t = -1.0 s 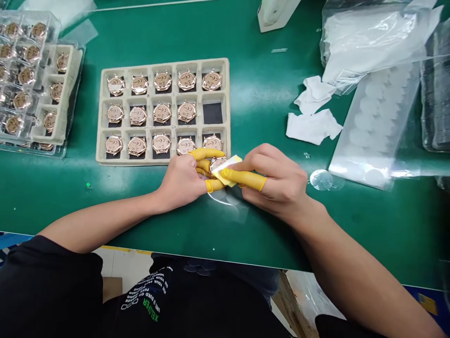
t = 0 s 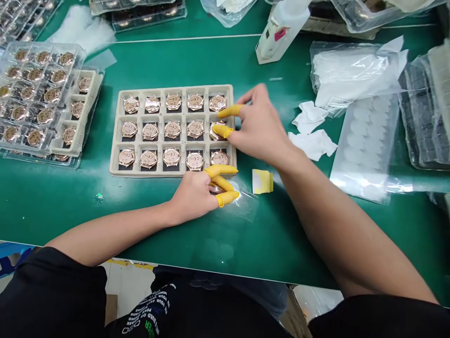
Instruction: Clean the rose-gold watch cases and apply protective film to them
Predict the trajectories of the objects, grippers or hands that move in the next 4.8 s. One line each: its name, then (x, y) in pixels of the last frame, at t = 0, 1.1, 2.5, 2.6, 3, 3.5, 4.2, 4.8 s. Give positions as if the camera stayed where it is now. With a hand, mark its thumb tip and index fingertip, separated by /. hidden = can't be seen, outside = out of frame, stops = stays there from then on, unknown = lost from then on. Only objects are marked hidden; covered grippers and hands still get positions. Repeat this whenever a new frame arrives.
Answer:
rose-gold watch case: (218, 102) (237, 187) (233, 183) stops
clear sheet of round protective films: (236, 204) (240, 210) (242, 203) stops
right hand: (221, 123)/(222, 113) (240, 194)/(252, 173) (211, 129)/(209, 135) (213, 128)/(212, 136) (217, 130)/(214, 139) (219, 131)/(216, 139) (219, 128)/(211, 137) (207, 125)/(206, 134)

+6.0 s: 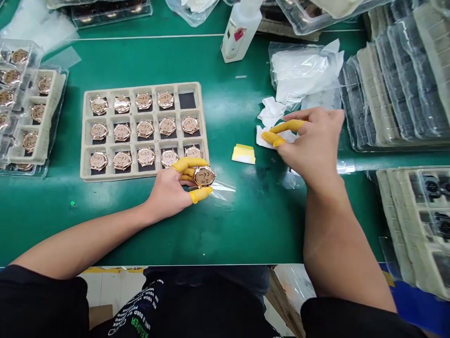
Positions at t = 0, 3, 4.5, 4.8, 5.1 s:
rose-gold watch case: (204, 177) (205, 177) (203, 176) (206, 187) (211, 196)
small white wiping cloth: (269, 138) hidden (234, 158) (231, 151) (231, 151)
clear sheet of round protective films: (220, 195) (217, 195) (220, 191) (227, 205) (235, 223)
left hand: (210, 192)/(207, 166) (211, 194)/(210, 169) (211, 192)/(208, 167) (210, 198)/(210, 175) (211, 200)/(217, 185)

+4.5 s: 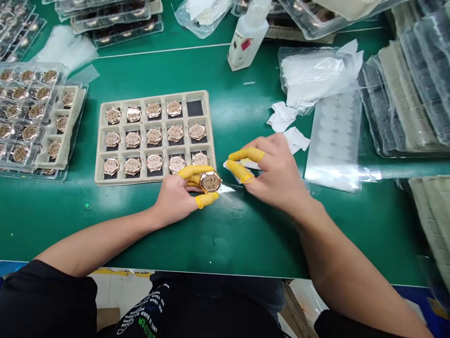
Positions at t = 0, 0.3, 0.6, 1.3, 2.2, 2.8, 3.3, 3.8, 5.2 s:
rose-gold watch case: (210, 182) (212, 192) (216, 202) (216, 195) (213, 182) stops
yellow and white scraper card: (255, 160) (255, 160) (255, 160) (255, 160) (255, 160) (255, 160) (254, 163) (225, 185) (232, 175)
small white wiping cloth: (243, 164) (240, 157) (240, 157) (240, 157) (240, 157) (240, 159) (254, 127) stops
clear sheet of round protective films: (228, 197) (234, 212) (243, 231) (236, 213) (223, 218) (226, 211) (225, 210) (222, 220) (222, 212)
left hand: (218, 198)/(216, 173) (218, 204)/(218, 182) (218, 206)/(223, 192) (223, 209)/(221, 181) (218, 199)/(217, 172) stops
right hand: (229, 169)/(227, 164) (230, 190)/(220, 179) (232, 189)/(227, 186) (241, 170)/(238, 169) (218, 179)/(219, 182) (240, 157)/(246, 154) (258, 175)/(262, 173) (230, 187)/(226, 186) (240, 171)/(232, 174)

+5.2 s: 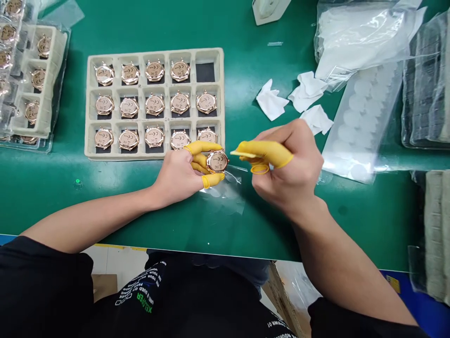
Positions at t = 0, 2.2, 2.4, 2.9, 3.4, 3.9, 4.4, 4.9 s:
rose-gold watch case: (217, 161) hidden hidden (205, 72) stops
rose-gold watch case: (180, 71) (175, 75) (176, 73) (221, 151) (220, 168) (217, 162) (217, 161) (214, 159)
yellow and white scraper card: (245, 153) (243, 139) stops
small white wiping cloth: (271, 100) (271, 100) (271, 100) (271, 100) (271, 100) (271, 100) (269, 104) (227, 161)
clear sheet of round protective films: (225, 195) (224, 178) (226, 176) (235, 183) (233, 186) (231, 189) (235, 182) (228, 188)
left hand: (223, 180)/(221, 151) (211, 168)/(228, 158) (204, 170)/(229, 154) (231, 183)/(227, 142) (229, 193)/(225, 155) (224, 182)/(223, 148) stops
right hand: (253, 149)/(243, 152) (174, 83)/(186, 77) (176, 87)/(186, 74) (214, 153)/(233, 129) (209, 176)/(226, 146) (210, 164)/(221, 163) (259, 97)/(263, 92) (222, 159)/(220, 155)

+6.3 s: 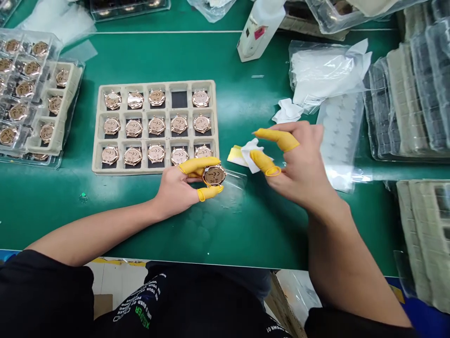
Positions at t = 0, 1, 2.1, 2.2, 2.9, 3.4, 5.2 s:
yellow and white scraper card: (237, 156) (237, 156) (237, 156) (237, 156) (237, 156) (237, 156) (242, 167)
clear sheet of round protective films: (228, 192) (213, 206) (211, 210) (211, 211) (213, 213) (215, 210) (209, 211)
right hand: (249, 156)/(246, 139) (245, 175)/(244, 178) (215, 177)/(224, 177) (214, 177)/(224, 179) (215, 176)/(223, 178) (240, 160)/(247, 148) (238, 174)/(234, 171)

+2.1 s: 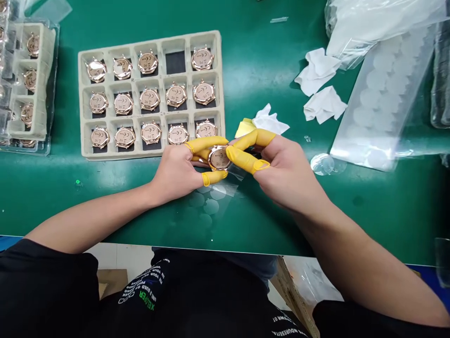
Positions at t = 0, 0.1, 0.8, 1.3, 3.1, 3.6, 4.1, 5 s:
rose-gold watch case: (219, 158) (219, 159) (220, 158) (222, 157) (220, 154) (221, 158) (234, 110) (188, 74)
rose-gold watch case: (148, 62) (148, 62) (148, 62) (148, 62) (148, 62) (148, 62) (148, 62) (156, 54)
yellow and white scraper card: (246, 129) (246, 129) (246, 129) (246, 129) (252, 143) (234, 166) (229, 106) (229, 106)
right hand: (217, 156)/(228, 157) (216, 157)/(228, 159) (218, 156)/(227, 158) (249, 136)/(259, 119) (247, 152)/(241, 149) (238, 159)/(234, 162) (216, 111)/(226, 95) (150, 66)/(153, 43)

